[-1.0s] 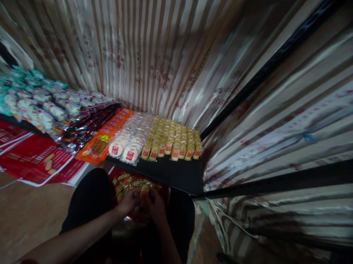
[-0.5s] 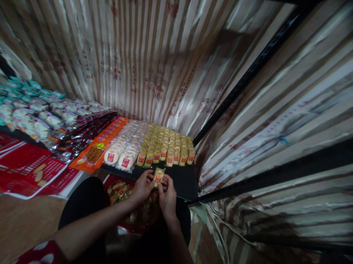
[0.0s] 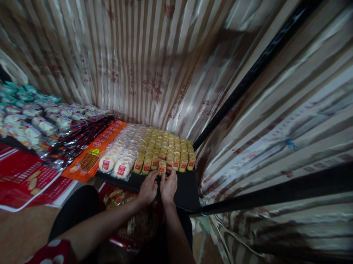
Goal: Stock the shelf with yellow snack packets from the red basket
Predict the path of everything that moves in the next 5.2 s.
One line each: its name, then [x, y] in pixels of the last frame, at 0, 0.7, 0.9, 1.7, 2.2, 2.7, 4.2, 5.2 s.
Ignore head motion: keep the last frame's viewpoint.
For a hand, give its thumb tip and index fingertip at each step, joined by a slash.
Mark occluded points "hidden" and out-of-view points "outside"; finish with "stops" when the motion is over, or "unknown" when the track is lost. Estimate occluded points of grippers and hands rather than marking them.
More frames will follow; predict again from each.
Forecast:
yellow snack packet with red label: hidden hidden hidden hidden hidden hidden [161, 198] [181, 181]
left hand: [154, 184]/[161, 174] [156, 182]/[162, 172] [156, 182]/[162, 172] [146, 212]/[152, 209] unknown
right hand: [165, 172]/[167, 169] [164, 174]/[162, 168] [164, 175]/[162, 167] [155, 202]/[152, 198] [144, 214]/[140, 205] [143, 210]/[139, 208] [173, 204]/[168, 197] [183, 186]/[187, 178]

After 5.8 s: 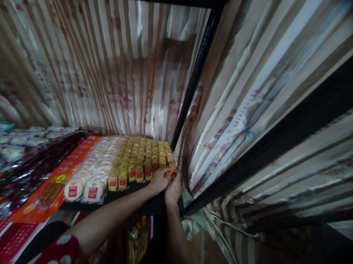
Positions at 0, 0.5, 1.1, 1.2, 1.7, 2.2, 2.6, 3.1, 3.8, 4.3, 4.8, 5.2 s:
yellow snack packet with red label: hidden hidden hidden hidden hidden hidden hidden [119, 222] [128, 228] [146, 206] [162, 184] [164, 176]
left hand: [167, 175]/[173, 173] [168, 176]/[175, 173] [167, 180]/[173, 177] [164, 182]/[171, 179] [120, 237]/[129, 236] [124, 221]/[126, 221] [122, 231]/[129, 224] [117, 232]/[119, 224] [121, 236]/[119, 237] [141, 209]/[145, 194] [160, 181]/[163, 175] [163, 173]/[166, 168]
right hand: [172, 176]/[174, 172] [171, 178]/[172, 170] [170, 180]/[169, 170] [171, 179]/[169, 170] [144, 213]/[140, 211] unknown

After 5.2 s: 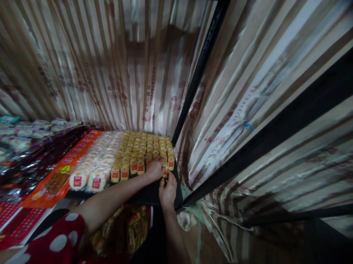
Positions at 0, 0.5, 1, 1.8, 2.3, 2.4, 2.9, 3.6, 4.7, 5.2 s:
left hand: [164, 167]/[167, 163] [165, 164]/[167, 160] [160, 176]/[167, 172] [153, 186]/[162, 178] [158, 181]/[165, 170] [158, 181]/[166, 170] [154, 186]/[164, 178] [116, 238]/[119, 239] unknown
right hand: [165, 180]/[168, 171] [166, 178]/[166, 168] [165, 179]/[166, 169] [167, 179]/[168, 169] [170, 174]/[172, 163] [171, 175]/[172, 163] [171, 175]/[172, 164] [124, 227]/[121, 228] unknown

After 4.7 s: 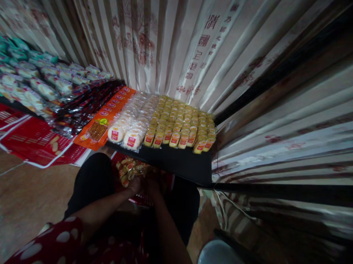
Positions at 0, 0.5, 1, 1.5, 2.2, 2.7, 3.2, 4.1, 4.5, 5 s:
yellow snack packet with red label: hidden hidden [147, 177] [150, 182] [164, 178] [183, 161] [194, 146] [195, 145] [193, 143] [192, 144]

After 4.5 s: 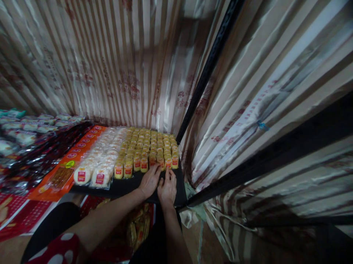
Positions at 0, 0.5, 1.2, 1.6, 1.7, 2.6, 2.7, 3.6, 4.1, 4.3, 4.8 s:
yellow snack packet with red label: hidden hidden hidden hidden hidden [131, 213] [131, 214] [145, 203] [159, 198] [163, 193] [172, 175]
left hand: [157, 176]/[163, 168] [155, 184]/[163, 178] [124, 230]/[122, 233] unknown

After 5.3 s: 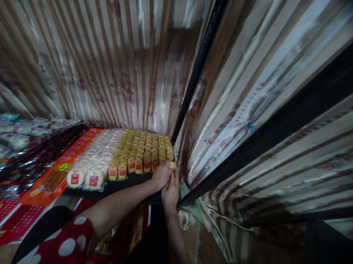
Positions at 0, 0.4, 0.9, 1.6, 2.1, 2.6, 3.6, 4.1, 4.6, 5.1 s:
yellow snack packet with red label: hidden hidden hidden hidden hidden hidden [101, 240] [110, 231] [120, 221] [148, 196]
left hand: [170, 169]/[173, 164] [170, 171]/[175, 161] [166, 180]/[174, 172] [146, 208]/[156, 206] unknown

